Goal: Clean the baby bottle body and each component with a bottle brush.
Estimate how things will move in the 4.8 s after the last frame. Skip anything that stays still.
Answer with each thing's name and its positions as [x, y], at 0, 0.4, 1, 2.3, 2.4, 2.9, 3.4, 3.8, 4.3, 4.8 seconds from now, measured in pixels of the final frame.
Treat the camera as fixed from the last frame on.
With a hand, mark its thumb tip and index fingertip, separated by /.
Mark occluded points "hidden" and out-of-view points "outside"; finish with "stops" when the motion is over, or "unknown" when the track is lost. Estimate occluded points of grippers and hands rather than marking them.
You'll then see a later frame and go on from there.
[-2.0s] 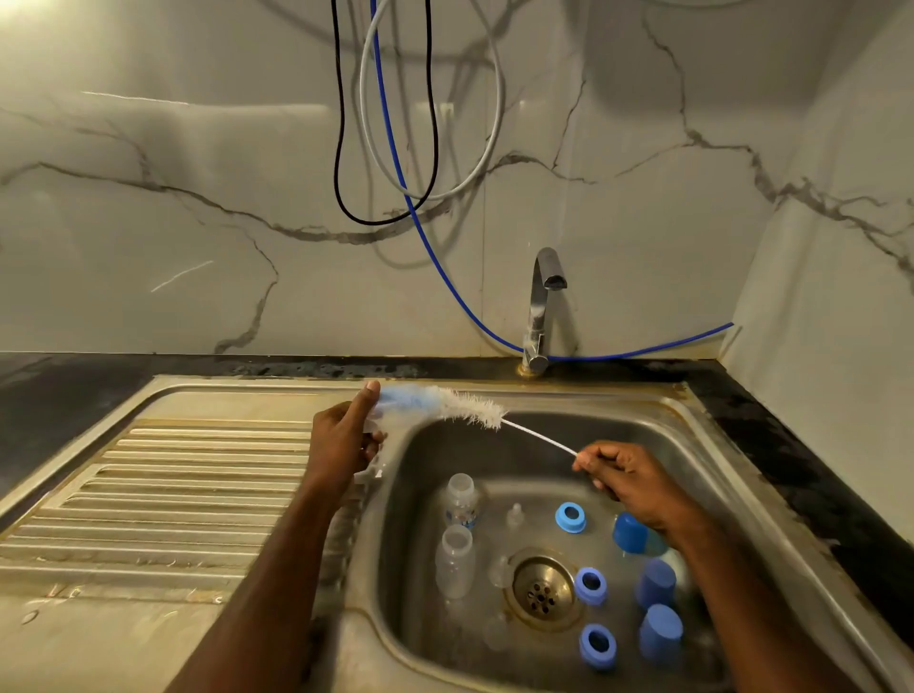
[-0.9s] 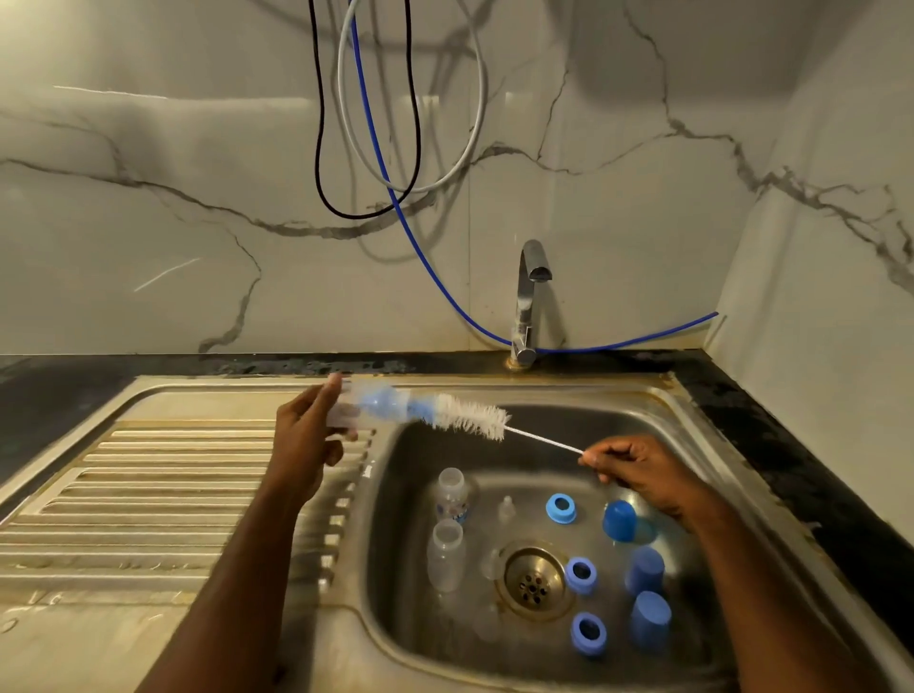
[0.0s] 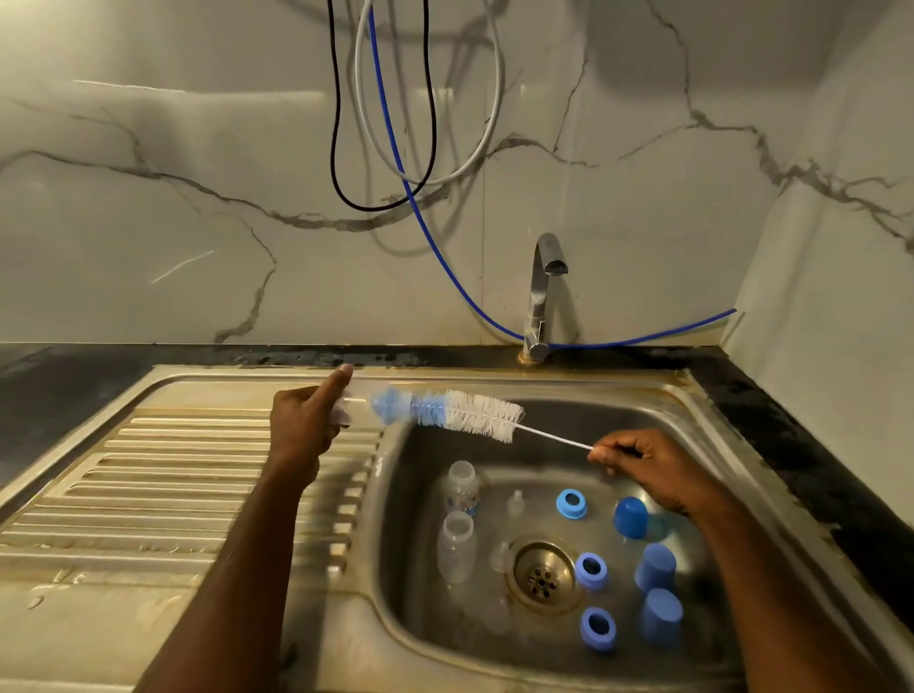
blue and white bottle brush: [496, 419] [486, 392] [468, 432] [506, 388] [498, 384] [489, 375] [479, 391] [480, 393] [463, 379] [487, 383]
clear baby bottle: [366, 404] [375, 384] [382, 414] [352, 388] [372, 394] [419, 401] [424, 404] [427, 411] [460, 424] [439, 404]
left hand: [347, 366]/[353, 398] [346, 364]/[369, 384] [351, 374]/[383, 397] [376, 389]/[342, 384] [379, 383]/[370, 395] [412, 378]/[416, 391] [419, 381]/[425, 402] [420, 379]/[429, 400] [456, 393]/[464, 416] [428, 379]/[445, 399]
right hand: [593, 455]/[585, 455] [578, 448]/[567, 453] [570, 443]/[592, 482] [592, 431]/[604, 464] [587, 431]/[599, 465] [579, 426]/[588, 455] [566, 436]/[580, 466] [565, 438]/[578, 468] [545, 433]/[559, 462] [567, 434]/[578, 461]

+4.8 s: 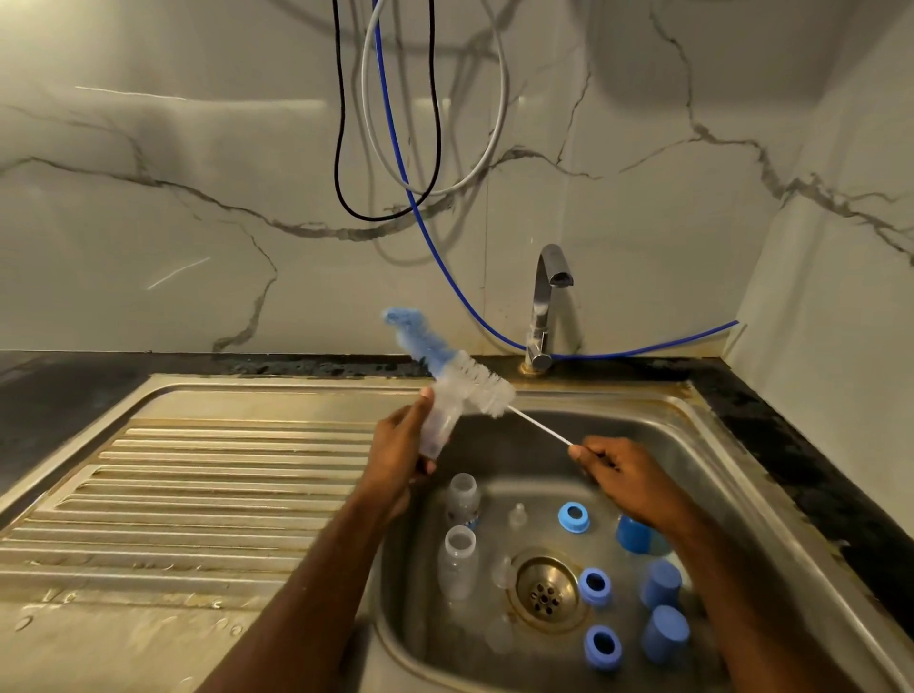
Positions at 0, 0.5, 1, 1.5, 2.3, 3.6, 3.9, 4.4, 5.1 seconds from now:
blue and white bottle brush: [491, 394] [475, 397] [461, 416] [492, 390] [488, 382] [460, 400] [451, 408] [473, 384] [481, 385]
clear baby bottle: [443, 416] [445, 417] [454, 418] [458, 422] [455, 427] [437, 406] [435, 405] [452, 405] [472, 424]
left hand: [432, 390]/[449, 411] [415, 400]/[457, 416] [441, 410]/[469, 427] [460, 413]/[469, 416] [463, 415]/[463, 409] [412, 399]/[445, 396] [412, 400]/[444, 396] [427, 401]/[457, 400] [480, 430]/[460, 391]
right hand: [572, 447]/[584, 474] [555, 452]/[569, 484] [549, 459]/[567, 488] [572, 443]/[584, 473] [569, 439]/[583, 467] [548, 443]/[563, 471] [540, 447]/[555, 475] [552, 439]/[562, 466] [559, 438]/[568, 466]

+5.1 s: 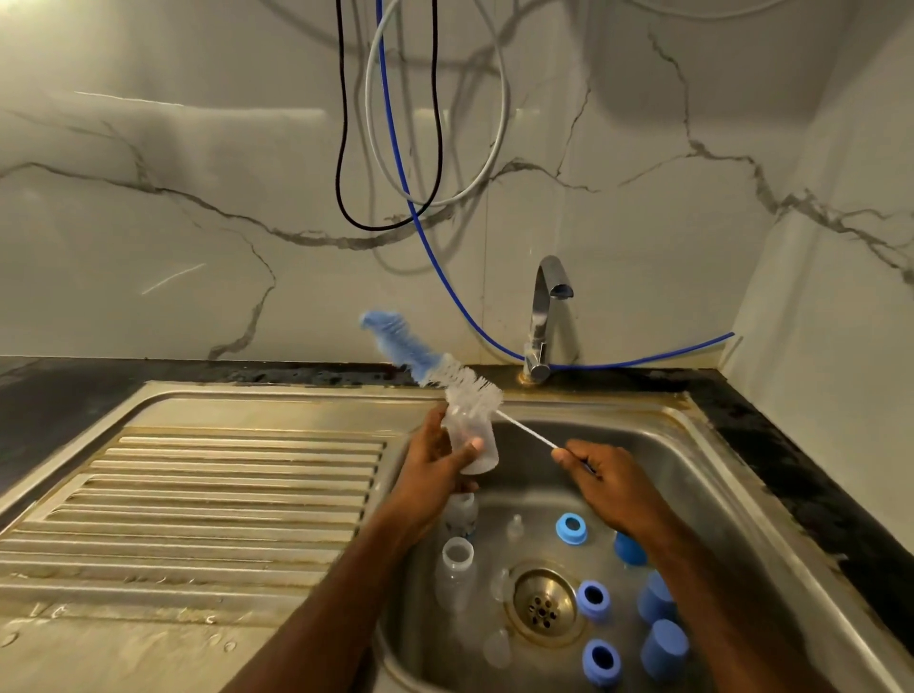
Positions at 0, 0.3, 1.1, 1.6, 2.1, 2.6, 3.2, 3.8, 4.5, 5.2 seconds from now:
blue and white bottle brush: [480, 396] [480, 410] [493, 390] [495, 391] [473, 397] [479, 403] [477, 402] [477, 414] [508, 412] [515, 416]
clear baby bottle: [471, 434] [455, 430] [457, 419] [459, 436] [453, 436] [460, 438] [461, 426] [456, 425] [491, 501] [461, 609]
left hand: [480, 441]/[459, 401] [465, 450]/[442, 406] [449, 422]/[462, 408] [441, 421]/[472, 434] [467, 438]/[474, 424] [449, 434]/[470, 427] [454, 426]/[468, 426] [462, 436]/[461, 424] [507, 513]/[497, 458] [456, 636]/[478, 562]
right hand: [558, 449]/[567, 477] [567, 452]/[576, 478] [564, 456]/[582, 492] [577, 443]/[587, 471] [560, 446]/[570, 472] [565, 449]/[576, 476] [557, 451]/[571, 481] [564, 451]/[582, 480] [586, 456]/[609, 492] [590, 465]/[623, 498]

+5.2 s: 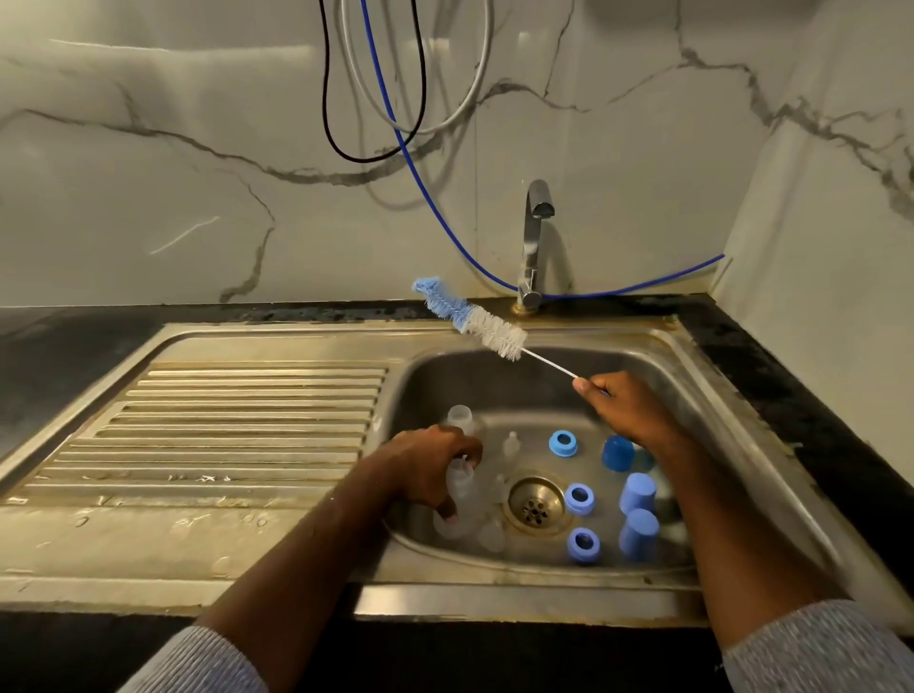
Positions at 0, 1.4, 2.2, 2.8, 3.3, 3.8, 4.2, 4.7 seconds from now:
blue and white bottle brush: [506, 339] [503, 342] [472, 321] [459, 331] [453, 318] stops
clear baby bottle: [457, 499] hidden [438, 521] stops
clear bottle nipple: [491, 536] [495, 538] [462, 354] [452, 348] [453, 339] [442, 338] stops
left hand: [454, 522]/[473, 464] [488, 527]/[508, 499] [458, 368]/[454, 349] [441, 343]/[464, 357] [456, 343]/[459, 345] [443, 340]/[440, 332] [450, 337]/[452, 334] [440, 331]/[459, 339]
right hand: [576, 380]/[604, 407] [573, 380]/[596, 408] [541, 372]/[550, 404] [528, 381]/[544, 412] [510, 383]/[530, 418] [498, 393]/[520, 429] [496, 393]/[514, 428] [509, 388]/[524, 423]

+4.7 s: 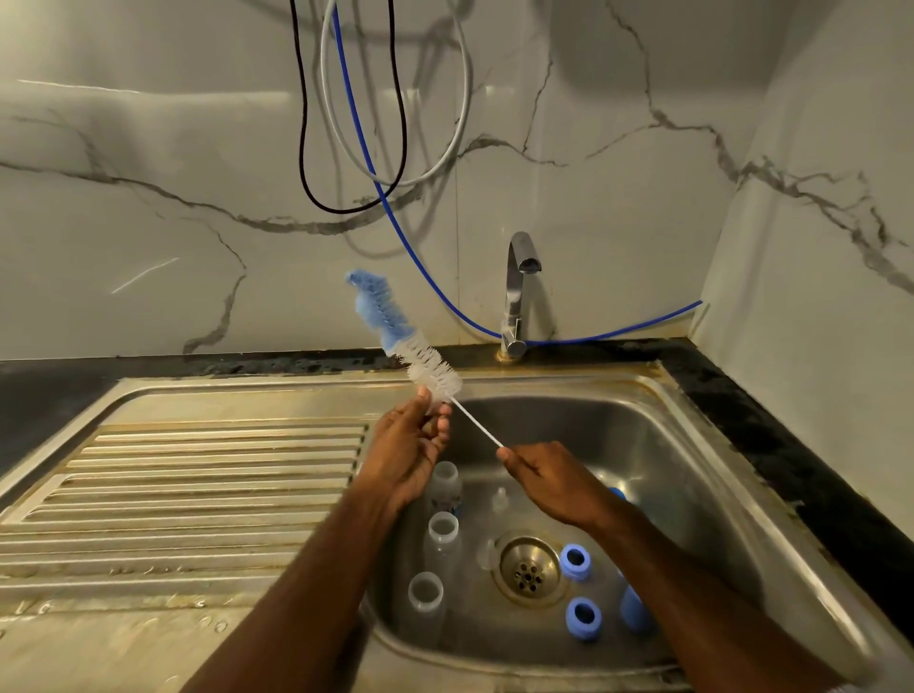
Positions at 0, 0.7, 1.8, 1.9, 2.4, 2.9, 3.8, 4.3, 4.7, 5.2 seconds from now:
blue and white bottle brush: [440, 380] [440, 379] [449, 367] [465, 360] [435, 378] [438, 373] [429, 392] [433, 394] [437, 374] [437, 369]
clear bottle nipple: [431, 393] [432, 393] [427, 391] [415, 392] [415, 392] [433, 397] [402, 399] [393, 401] [422, 399] [438, 399]
left hand: [425, 390]/[445, 396] [426, 389]/[442, 395] [433, 398]/[425, 372] [421, 396]/[414, 377] [421, 397]/[408, 381] [427, 397]/[426, 391] [404, 401]/[396, 389] [392, 394]/[387, 388] [415, 397]/[419, 388] [439, 403]/[435, 393]
right hand: [499, 448]/[517, 487] [500, 449]/[520, 485] [496, 436]/[510, 474] [510, 429]/[517, 467] [499, 443]/[520, 482] [489, 448]/[499, 485] [494, 452]/[518, 489] [513, 441]/[537, 474] [506, 437]/[528, 470] [490, 445]/[504, 484]

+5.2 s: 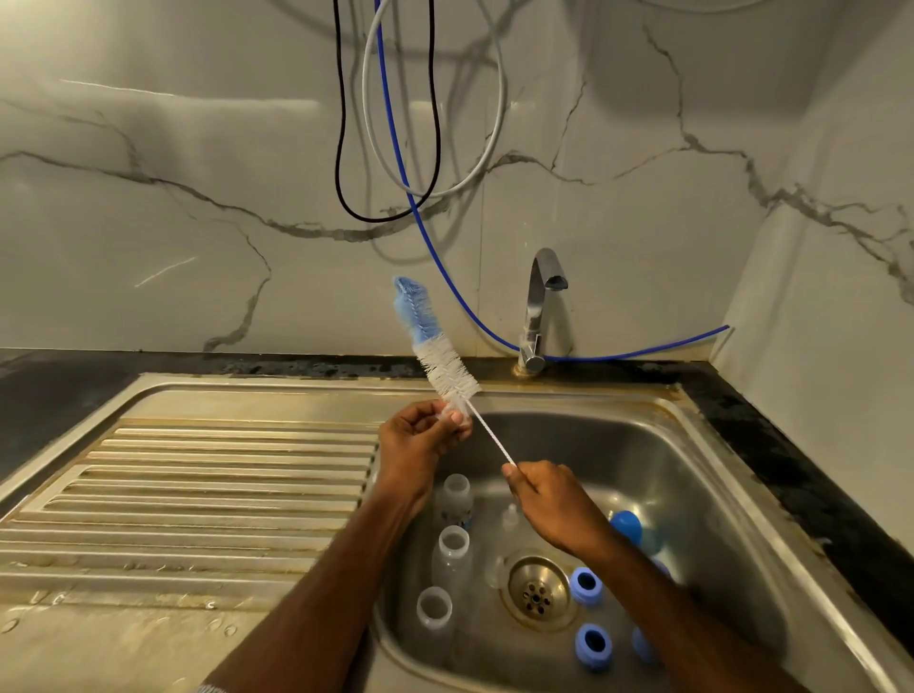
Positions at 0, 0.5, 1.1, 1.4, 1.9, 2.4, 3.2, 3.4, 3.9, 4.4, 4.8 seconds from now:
blue and white bottle brush: [456, 381] [450, 395] [454, 412] [442, 416] [468, 405] [478, 393] [471, 403] [456, 401] [455, 403] [461, 399] [467, 387]
clear bottle nipple: [456, 412] [427, 407] [412, 408] [419, 413] [431, 421] [428, 420] [423, 416] [443, 425] [447, 430] [419, 409] [444, 409]
left hand: [456, 416]/[453, 406] [420, 406]/[422, 402] [417, 410]/[403, 396] [451, 441]/[445, 417] [433, 420]/[431, 408] [426, 422]/[427, 410] [424, 416]/[424, 406] [447, 426]/[448, 415] [453, 429]/[452, 419] [420, 409]/[422, 404] [439, 409]/[439, 405]
right hand: [506, 461]/[519, 502] [506, 463]/[525, 503] [533, 461]/[559, 495] [530, 455]/[551, 482] [553, 446]/[567, 471] [552, 447]/[569, 478] [553, 448]/[571, 478] [532, 451]/[554, 483] stops

